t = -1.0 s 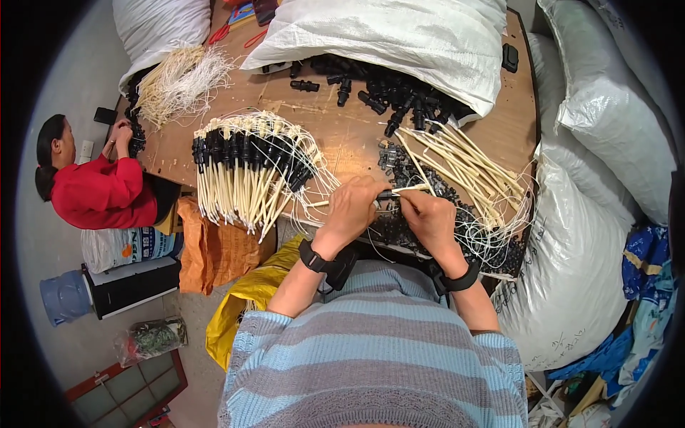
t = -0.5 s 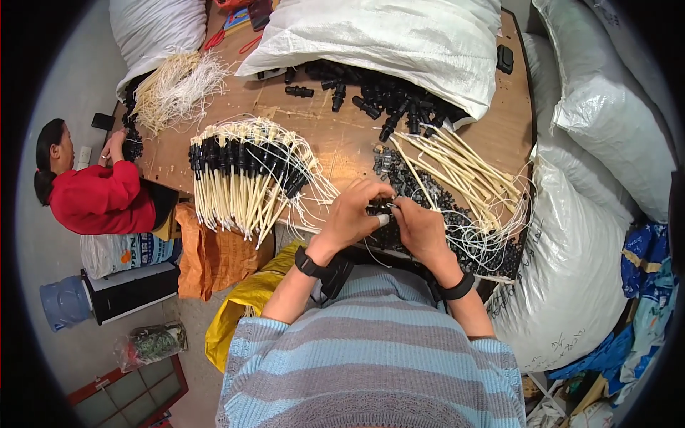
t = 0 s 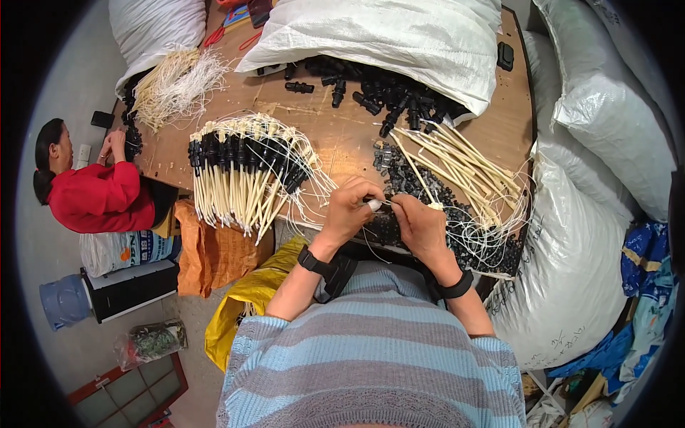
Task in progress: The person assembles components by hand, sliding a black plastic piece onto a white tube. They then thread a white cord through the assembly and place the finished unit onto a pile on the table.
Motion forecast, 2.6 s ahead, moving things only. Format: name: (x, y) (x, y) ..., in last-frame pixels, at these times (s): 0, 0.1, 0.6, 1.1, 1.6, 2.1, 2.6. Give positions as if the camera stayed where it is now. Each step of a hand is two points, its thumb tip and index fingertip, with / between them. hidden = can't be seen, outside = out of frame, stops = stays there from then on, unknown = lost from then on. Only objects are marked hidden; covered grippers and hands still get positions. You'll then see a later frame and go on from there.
white tube with cord: (371, 209) (372, 212) (350, 211) (350, 211) (345, 205) (339, 197) (334, 218)
small black plastic piece: hidden hidden hidden (342, 170) (362, 185) (385, 201) (382, 196)
left hand: (377, 205)/(378, 200) (380, 207)/(381, 202) (347, 180)/(353, 158) (338, 175)/(345, 157) (397, 206)/(410, 197) (387, 202)/(390, 197) (383, 198)/(385, 194)
right hand: (394, 204)/(395, 201) (393, 207)/(392, 204) (413, 207)/(413, 205) (406, 207)/(407, 206) (406, 204)/(404, 202) (402, 207)/(403, 203) (401, 219)/(399, 207)

